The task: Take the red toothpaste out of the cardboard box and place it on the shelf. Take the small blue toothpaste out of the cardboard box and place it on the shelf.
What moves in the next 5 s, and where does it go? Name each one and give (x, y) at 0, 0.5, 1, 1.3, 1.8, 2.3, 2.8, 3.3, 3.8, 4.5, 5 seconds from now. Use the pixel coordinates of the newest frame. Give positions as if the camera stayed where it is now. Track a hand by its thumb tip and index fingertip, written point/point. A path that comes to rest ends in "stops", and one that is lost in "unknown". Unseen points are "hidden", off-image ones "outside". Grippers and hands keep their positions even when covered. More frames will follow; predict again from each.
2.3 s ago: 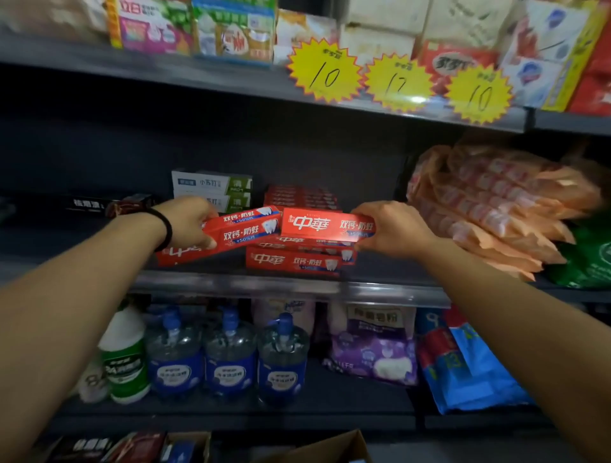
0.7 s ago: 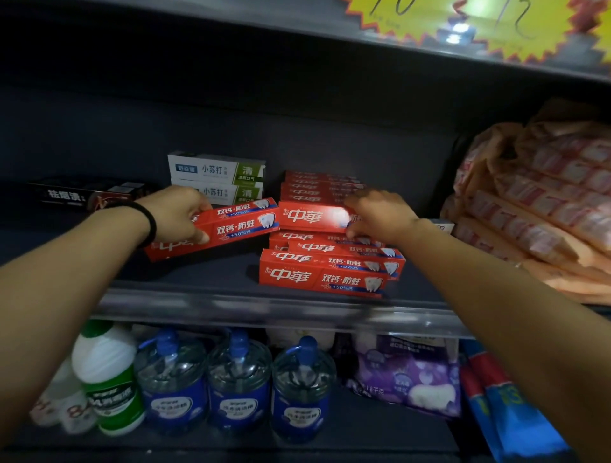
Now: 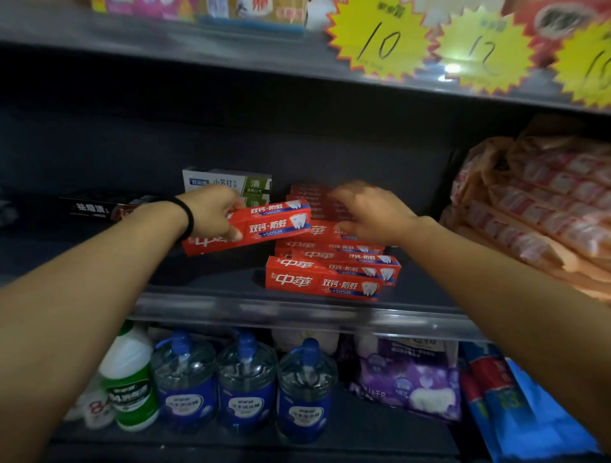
red toothpaste box: (248, 227) (326, 238) (340, 237) (338, 240) (338, 239) (336, 238) (355, 244) (340, 249) stops
left hand: (244, 240)/(246, 220) (319, 247)/(324, 230) (308, 237)/(313, 219) (308, 239)/(315, 225) (306, 236)/(310, 219) (308, 236)/(312, 217) (347, 254)/(348, 224) (402, 436)/(397, 395) outside outside outside
right hand: (335, 226)/(329, 190) (368, 245)/(358, 217) (379, 243)/(373, 223) (373, 246)/(368, 227) (369, 244)/(366, 226) (369, 242)/(366, 223) (380, 252)/(376, 224) (441, 425)/(436, 393) outside outside outside

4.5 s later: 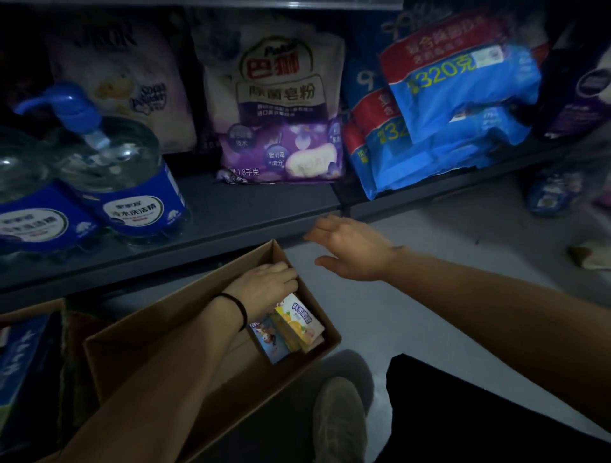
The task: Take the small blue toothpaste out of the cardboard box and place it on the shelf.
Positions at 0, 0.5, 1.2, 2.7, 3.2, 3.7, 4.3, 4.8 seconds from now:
small blue toothpaste box: (295, 313) (224, 324) (203, 329) (173, 299) outside hidden outside outside
small blue toothpaste box: hidden (294, 325) (282, 299) (268, 259) outside outside outside outside
left hand: (276, 299)/(294, 290) (215, 306)/(225, 289) (191, 318)/(204, 294) (155, 294)/(164, 263) outside unknown
right hand: (316, 259)/(307, 234) (288, 298)/(288, 278) (279, 317)/(293, 300) (273, 286)/(275, 254) (339, 22)/outside outside outside outside

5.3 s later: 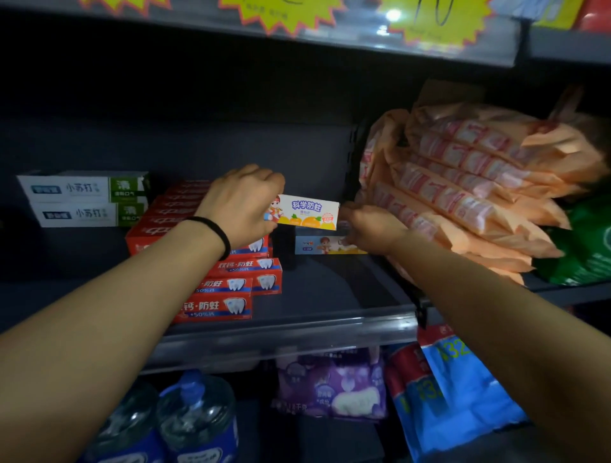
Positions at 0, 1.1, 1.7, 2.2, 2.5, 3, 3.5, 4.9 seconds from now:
small blue toothpaste box: (298, 211) (351, 253) (340, 253) (332, 253) stops
left hand: (278, 216)/(276, 192) (329, 255)/(332, 230) (306, 246)/(311, 241) (319, 302)/(327, 274) (301, 436)/(314, 394) outside outside outside
right hand: (345, 237)/(331, 210) (381, 251)/(377, 235) (369, 250)/(359, 232) (376, 279)/(362, 250) (385, 414)/(366, 361) outside outside outside

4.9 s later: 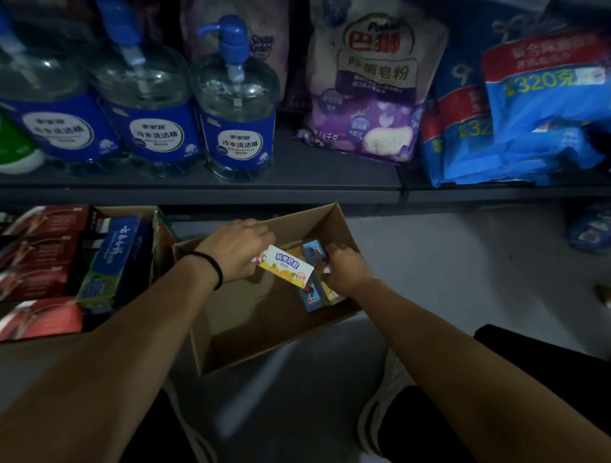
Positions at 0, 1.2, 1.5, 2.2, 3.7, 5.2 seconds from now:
small blue toothpaste box: (280, 264) (288, 224) (338, 155) outside outside outside
small blue toothpaste box: (320, 263) (335, 222) (393, 145) outside outside outside
left hand: (264, 256)/(275, 242) (258, 223)/(270, 198) (285, 154)/(301, 123) outside outside outside
right hand: (322, 275)/(326, 253) (343, 245)/(347, 213) (423, 177)/(424, 131) outside outside outside

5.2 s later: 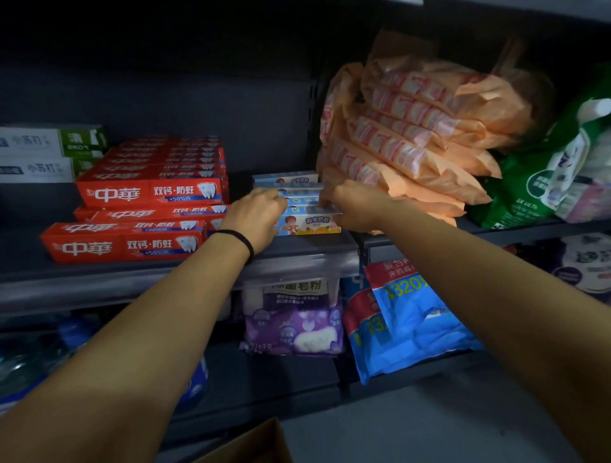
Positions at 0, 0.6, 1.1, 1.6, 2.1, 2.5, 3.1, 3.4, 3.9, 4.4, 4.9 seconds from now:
small blue toothpaste box: (305, 222) (288, 221) stops
left hand: (275, 221)/(280, 203) (242, 313)/(252, 281) outside/(247, 436) outside outside outside outside outside outside outside outside
right hand: (337, 213)/(321, 201) (303, 301)/(286, 270) (282, 437)/(268, 400) (287, 456)/(277, 430) (283, 455)/(275, 427) (280, 460)/(271, 428) outside/(250, 453) outside outside outside outside

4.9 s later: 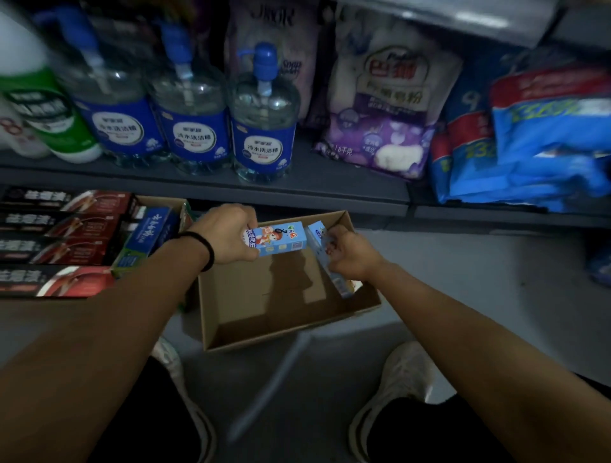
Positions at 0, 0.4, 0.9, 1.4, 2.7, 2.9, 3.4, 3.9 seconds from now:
small blue toothpaste box: (270, 238) (313, 178) outside outside outside outside outside outside
small blue toothpaste box: (331, 258) (390, 198) outside outside outside outside stops
left hand: (257, 255)/(255, 231) (285, 198)/(283, 163) (382, 18)/outside outside outside outside outside outside
right hand: (327, 266)/(327, 235) (392, 212)/(380, 164) (534, 39)/outside outside outside outside outside outside

